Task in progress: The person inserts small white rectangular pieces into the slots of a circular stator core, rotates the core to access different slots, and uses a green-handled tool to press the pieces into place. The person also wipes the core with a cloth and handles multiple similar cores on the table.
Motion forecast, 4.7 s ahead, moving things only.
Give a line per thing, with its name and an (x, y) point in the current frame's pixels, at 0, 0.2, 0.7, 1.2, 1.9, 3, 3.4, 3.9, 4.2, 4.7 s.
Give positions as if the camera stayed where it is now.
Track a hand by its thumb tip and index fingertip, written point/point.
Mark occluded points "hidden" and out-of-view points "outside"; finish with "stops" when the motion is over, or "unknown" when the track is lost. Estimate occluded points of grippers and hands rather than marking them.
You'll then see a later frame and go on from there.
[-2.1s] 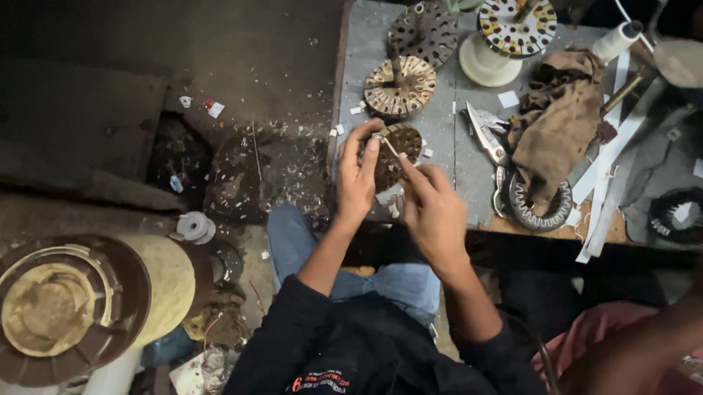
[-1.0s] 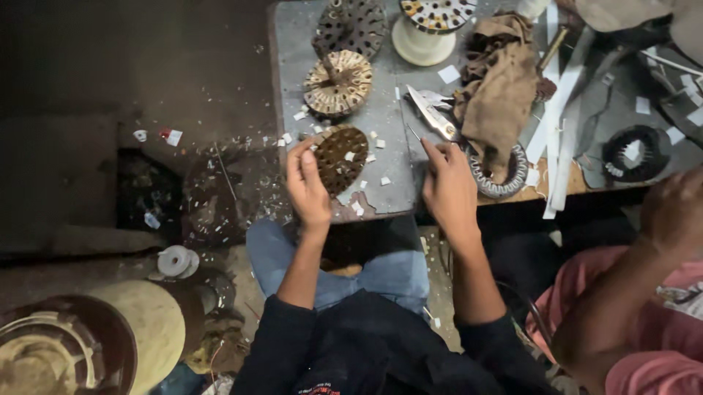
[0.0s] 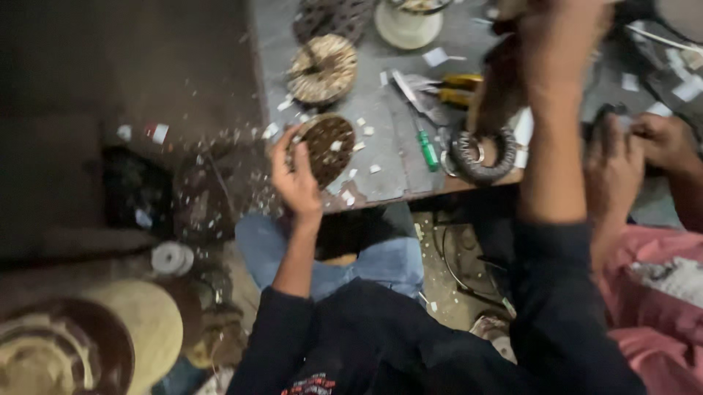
dark yellow slotted stator core with shaft: (325, 149) (326, 149) (173, 200) (176, 206) (243, 168) (321, 155) (328, 149) (313, 159) (333, 141) (332, 144)
brown cloth rag: (507, 77) (524, 81) (341, 146) (284, 111) (308, 150) (347, 121) (366, 124) (329, 128) (344, 176) (357, 193)
left hand: (300, 145)/(296, 132) (296, 142)/(296, 131) (124, 225)/(136, 196) (128, 229)/(150, 210) (194, 194)/(209, 154) (306, 138)/(305, 127) (307, 136)/(309, 118) (288, 132)/(318, 111) (297, 126)/(321, 108) (309, 149)/(300, 130)

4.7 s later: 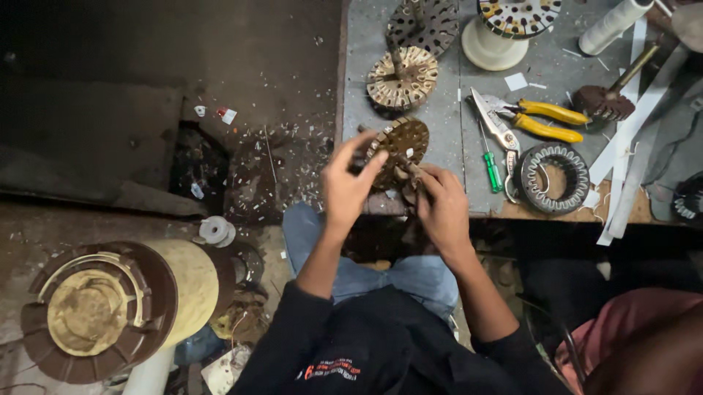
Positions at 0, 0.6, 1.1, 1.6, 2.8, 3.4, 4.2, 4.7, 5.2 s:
dark yellow slotted stator core with shaft: (399, 151) (397, 152) (395, 153) (400, 151) (408, 148) (405, 160) (373, 158) (375, 160) (377, 152)
brown cloth rag: (413, 203) (411, 206) (410, 205) (441, 180) (407, 201) (415, 131) (427, 160) (428, 145) (377, 184)
left hand: (378, 152)/(372, 132) (370, 163)/(368, 148) (363, 153)/(368, 148) (373, 132)/(377, 111) (384, 131)/(385, 110) (383, 167)/(387, 137) (342, 138)/(351, 123) (354, 137)/(359, 126) (335, 141)/(354, 131)
right hand: (420, 191)/(414, 170) (419, 188)/(413, 167) (419, 188)/(414, 167) (447, 171)/(448, 150) (397, 216)/(388, 191) (414, 169)/(415, 150) (426, 178)/(413, 156) (438, 172)/(417, 144) (388, 207)/(378, 178)

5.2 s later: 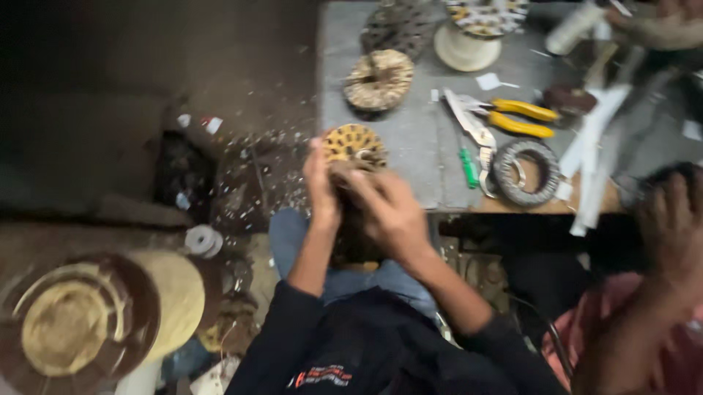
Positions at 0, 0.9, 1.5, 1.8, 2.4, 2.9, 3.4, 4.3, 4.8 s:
dark yellow slotted stator core with shaft: (355, 151) (198, 195) (291, 182) (386, 187) (539, 146) stops
tan stator core with paper-filled slots: (379, 80) (379, 80) (379, 80) (379, 80) (379, 80) (381, 72) (372, 59) (381, 146) (381, 145)
brown cloth rag: (354, 181) (271, 145) (394, 137) (394, 137) (394, 137) (358, 199) (520, 80) (497, 95) (497, 95)
left hand: (315, 143)/(333, 133) (144, 223)/(159, 196) (248, 178)/(270, 159) (348, 177)/(361, 155) (394, 118)/(392, 94) (387, 103)/(399, 77) (362, 81)/(367, 55) (364, 142)/(368, 123) (361, 133)/(370, 124)
right hand: (368, 204)/(356, 176) (298, 172)/(275, 137) (333, 225)/(347, 181) (402, 199)/(404, 186) (568, 129)/(581, 119) (352, 194)/(376, 150) (548, 82)/(551, 62) (437, 185)/(428, 156) (401, 159)/(384, 132)

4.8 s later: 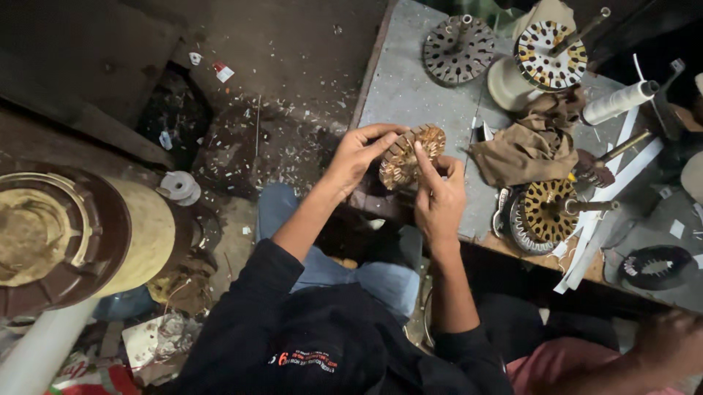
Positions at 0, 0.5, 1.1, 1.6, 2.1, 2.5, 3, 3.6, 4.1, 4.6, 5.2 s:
green-handled screwdriver: hidden hidden hidden hidden hidden hidden hidden (448, 178) (422, 170) hidden hidden
left hand: (394, 138)/(404, 132) (396, 139)/(403, 134) (396, 138)/(403, 132) (348, 99)/(341, 81) (395, 140)/(404, 133) (396, 141)/(404, 136) (397, 138)/(404, 133) (399, 135)/(407, 130) (399, 135)/(407, 131) (349, 108)/(340, 92) (391, 145)/(400, 136)
right hand: (424, 176)/(419, 146) (425, 181)/(418, 151) (421, 172)/(417, 147) (428, 177)/(432, 154) (426, 180)/(422, 152) (427, 183)/(418, 152) (417, 190)/(416, 150) (429, 167)/(439, 154) (414, 150)/(423, 145) (437, 163)/(442, 148) (428, 176)/(418, 153)

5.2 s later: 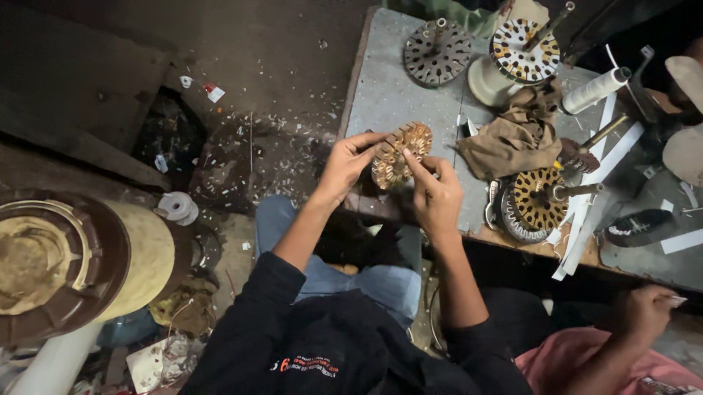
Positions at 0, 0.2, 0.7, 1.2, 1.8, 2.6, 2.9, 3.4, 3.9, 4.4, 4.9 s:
tan stator core with paper-filled slots: (401, 155) (402, 155) (401, 155) (401, 155) (399, 155) (401, 156) (401, 159) (402, 159) (402, 160) (388, 165) (391, 158)
left hand: (381, 147)/(389, 137) (383, 147)/(391, 138) (383, 147)/(391, 139) (385, 142)/(392, 135) (382, 146)/(389, 138) (386, 182)/(375, 146) (387, 169)/(388, 140) (389, 170)/(391, 143) (388, 173)/(390, 144) (371, 174)/(373, 148) (372, 162)/(375, 139)
right hand: (418, 173)/(407, 151) (420, 173)/(407, 152) (417, 183)/(403, 151) (421, 171)/(419, 154) (400, 157)/(407, 147) (450, 185)/(451, 159) (422, 186)/(421, 164) (417, 179)/(413, 154) (416, 187)/(407, 152) (403, 198)/(403, 156) (401, 177)/(401, 151)

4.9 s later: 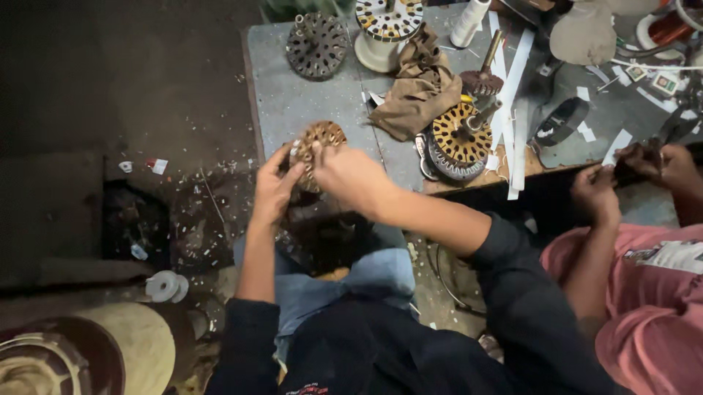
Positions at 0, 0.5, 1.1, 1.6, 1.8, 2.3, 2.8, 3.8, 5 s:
small tan insulation paper piece: hidden hidden hidden hidden (276, 121) (296, 110) stops
left hand: (302, 165)/(298, 143) (288, 144)/(298, 136) (295, 149)/(297, 139) (289, 142)/(289, 133) (279, 142)/(273, 129) (297, 148)/(304, 136) (300, 146)/(305, 137) (292, 137)/(294, 129) (309, 150)/(313, 140)
right hand: (330, 168)/(320, 144) (317, 155)/(323, 141) (312, 154)/(321, 148) (340, 170)/(328, 150) (363, 155)/(353, 139) (339, 160)/(327, 142) (335, 160)/(321, 141) (340, 161)/(329, 146) (355, 162)/(328, 147)

